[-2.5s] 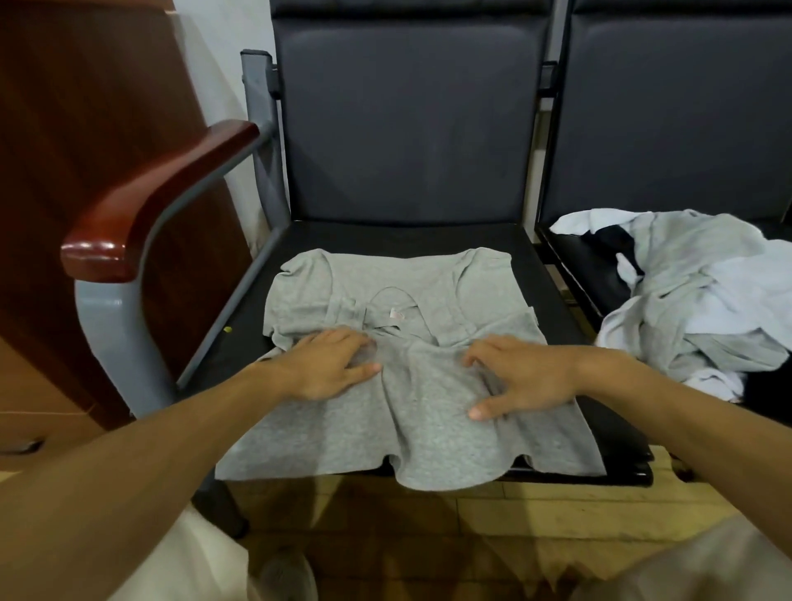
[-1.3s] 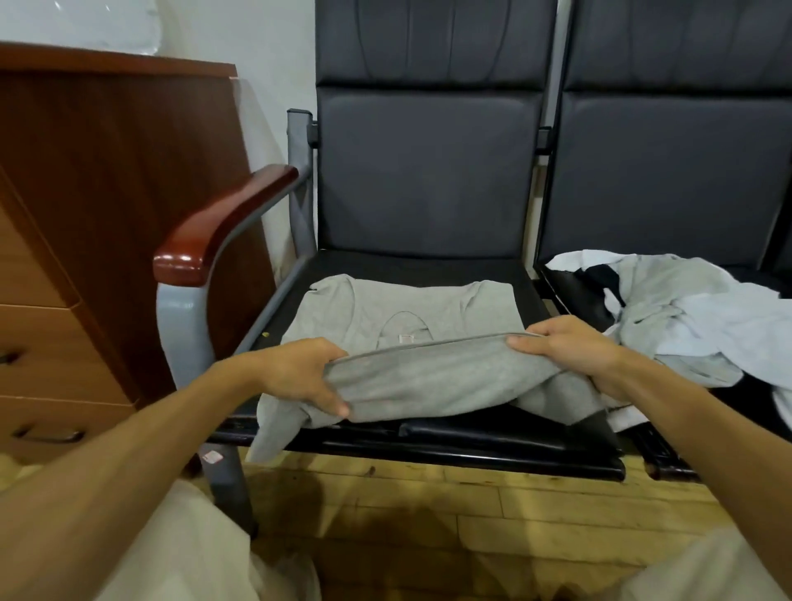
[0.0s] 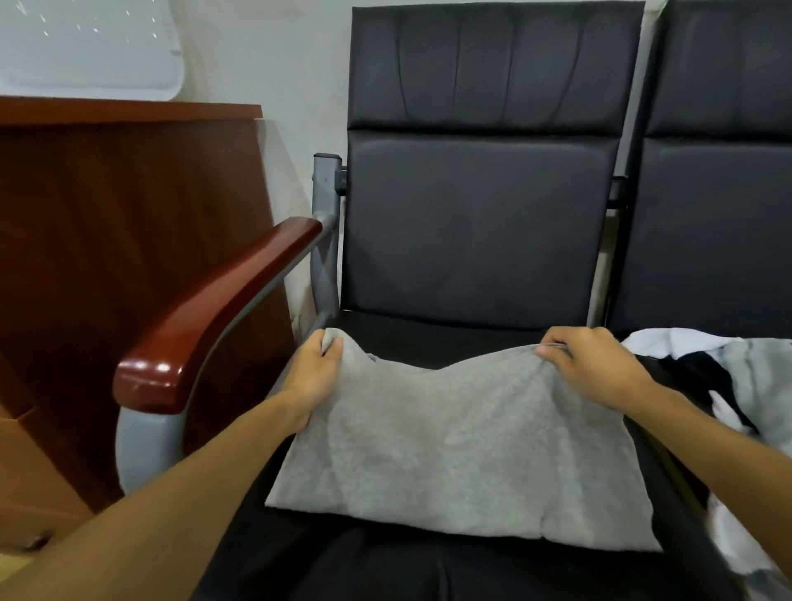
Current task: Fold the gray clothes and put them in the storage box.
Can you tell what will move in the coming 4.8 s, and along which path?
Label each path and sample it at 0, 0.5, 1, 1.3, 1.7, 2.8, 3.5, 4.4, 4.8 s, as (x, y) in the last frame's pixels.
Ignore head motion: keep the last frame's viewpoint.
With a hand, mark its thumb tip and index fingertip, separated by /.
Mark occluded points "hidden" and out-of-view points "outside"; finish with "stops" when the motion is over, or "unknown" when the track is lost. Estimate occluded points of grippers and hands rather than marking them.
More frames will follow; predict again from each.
gray tank top: (458, 446) (447, 443) (446, 443) (468, 506) (450, 527) (569, 555) (596, 543) (485, 548) (484, 553)
left hand: (334, 333)/(345, 333) (327, 354)/(328, 348) (403, 486)/(408, 441) (410, 547)/(419, 499) (320, 467)/(318, 434) (487, 399)/(496, 400) (571, 541)/(579, 504) (430, 494)/(396, 519) (446, 514)/(431, 512)
right hand: (535, 345)/(539, 358) (543, 376)/(537, 365) (484, 503)/(487, 441) (520, 565)/(512, 495) (501, 531)/(508, 518) (704, 466)/(670, 444) (731, 493)/(698, 477) (554, 523)/(576, 526) (511, 525)/(527, 507)

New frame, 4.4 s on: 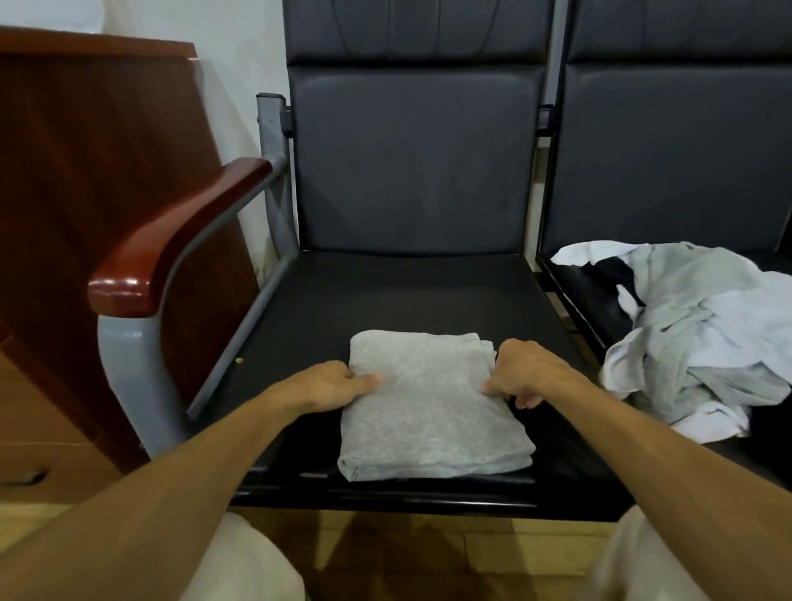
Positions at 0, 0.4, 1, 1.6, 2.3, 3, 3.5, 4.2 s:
gray tank top: (428, 405) (427, 407) (302, 345) outside outside hidden hidden hidden
gray tank top: (678, 310) (678, 310) (678, 310) (678, 310) (678, 310) (678, 310) (678, 310) (622, 333)
left hand: (384, 373)/(357, 396) (395, 381)/(384, 384) (239, 281)/(249, 259) outside outside (363, 318)/(378, 327) (632, 333)/(630, 347) (648, 295)/(665, 304)
right hand: (486, 387)/(503, 387) (452, 393)/(467, 382) (363, 308)/(352, 273) outside outside (463, 324)/(464, 313) (739, 314)/(723, 324) (717, 322)/(700, 322)

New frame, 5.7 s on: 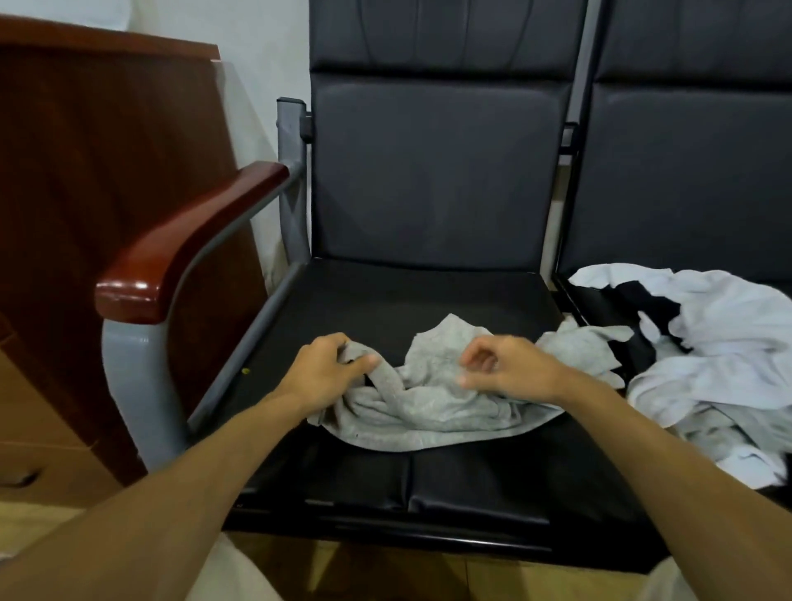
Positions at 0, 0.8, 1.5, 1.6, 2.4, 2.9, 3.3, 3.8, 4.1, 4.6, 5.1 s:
gray tank top: (445, 390) (454, 388) (483, 419) (484, 423) (433, 473) (435, 458) (489, 474) (485, 504) (478, 491) (452, 452) (447, 450)
left hand: (377, 353)/(358, 363) (369, 318)/(363, 356) (424, 416)/(427, 383) (419, 428)/(420, 406) (347, 393)/(328, 375) (344, 352)/(337, 355) (374, 362)/(380, 366) (388, 460)/(389, 446) (410, 450)/(403, 409) (369, 392)/(368, 359) (348, 419)/(364, 415)
right hand: (456, 383)/(460, 369) (501, 341)/(516, 365) (516, 492)/(489, 457) (514, 498)/(500, 476) (464, 404)/(492, 408) (503, 352)/(508, 362) (572, 371)/(545, 397) (569, 473)/(576, 443) (536, 470)/(527, 471) (491, 424)/(480, 394) (553, 421)/(516, 426)

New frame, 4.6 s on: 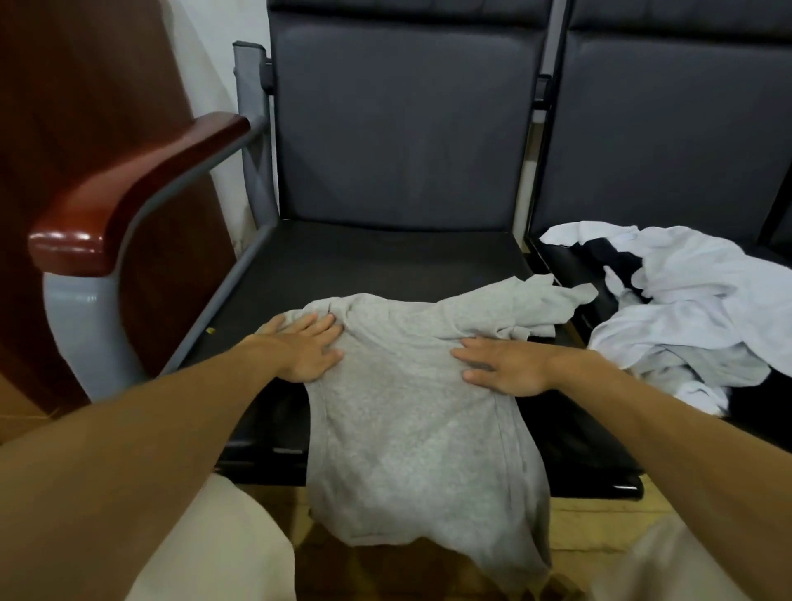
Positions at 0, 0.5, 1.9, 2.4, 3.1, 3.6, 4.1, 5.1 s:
gray tank top: (423, 403) (418, 399) (408, 378) (443, 297) (556, 146) (455, 342) (413, 465) (407, 374)
left hand: (341, 349)/(340, 318) (319, 374)/(335, 370) (279, 339)/(280, 341) (283, 177)/(302, 194) outside (142, 7)/(177, 73) (206, 243)/(220, 286) (289, 223)/(290, 248)
right hand: (460, 374)/(451, 348) (519, 369)/(485, 375) (500, 312)/(500, 331) (574, 173)/(544, 193) unknown

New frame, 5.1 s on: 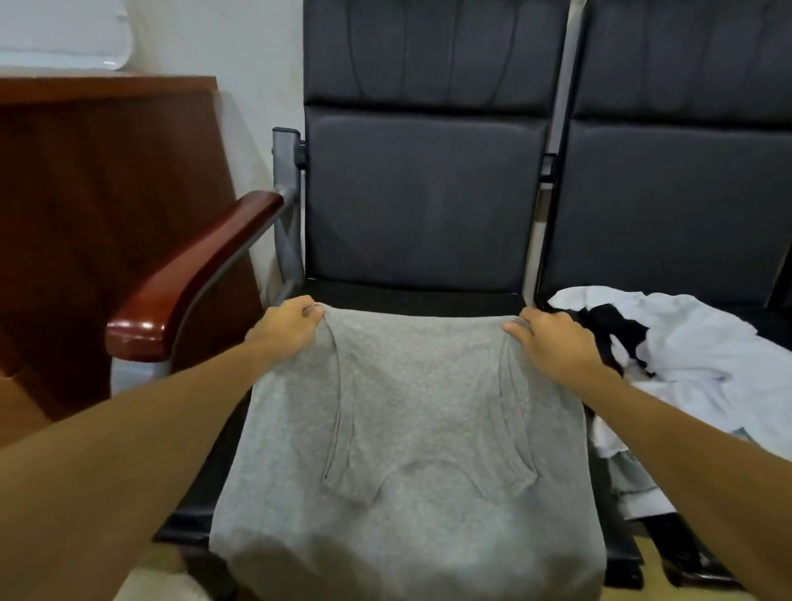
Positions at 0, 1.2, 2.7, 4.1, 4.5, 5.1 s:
gray tank top: (418, 446) (424, 484) (431, 447) (419, 428) (429, 426) (428, 387)
left hand: (316, 301)/(315, 324) (373, 484)/(387, 478) (407, 553)/(407, 527) (314, 406)/(325, 420) (319, 351)/(329, 354) (334, 311)/(331, 311)
right hand: (506, 318)/(525, 332) (474, 484)/(481, 493) (497, 499)/(494, 504) (521, 456)/(525, 466) (512, 377)/(525, 393) (494, 319)/(509, 325)

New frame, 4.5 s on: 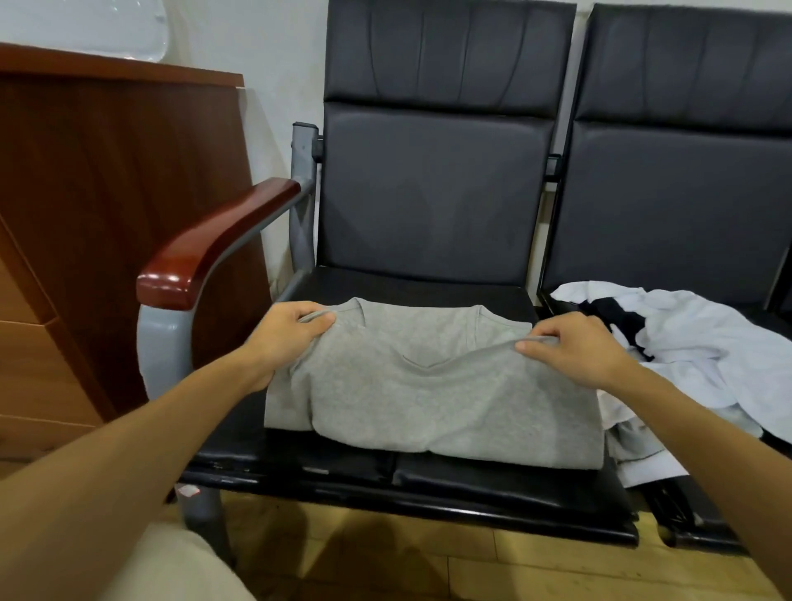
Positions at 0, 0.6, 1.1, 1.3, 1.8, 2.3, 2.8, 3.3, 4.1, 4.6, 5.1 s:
gray tank top: (433, 387) (432, 365) (425, 361) (419, 363) (429, 409) (421, 412) (453, 415) (515, 412) (502, 420) (402, 424) (396, 424)
left hand: (331, 312)/(340, 317) (343, 290)/(341, 291) (352, 353)/(358, 317) (355, 385)/(356, 359) (336, 413)/(351, 397) (320, 381)/(284, 356) (376, 345)/(375, 347) (501, 330)/(502, 327) (507, 426)/(510, 417) (370, 388)/(386, 383) (357, 380)/(344, 369)
right hand: (514, 343)/(526, 359) (498, 303)/(512, 310) (467, 370)/(463, 345) (468, 390)/(464, 361) (482, 427)/(477, 408) (462, 373)/(456, 380) (481, 355)/(475, 357) (606, 360)/(588, 347) (592, 380)/(582, 394) (471, 394)/(491, 416) (420, 391)/(429, 401)

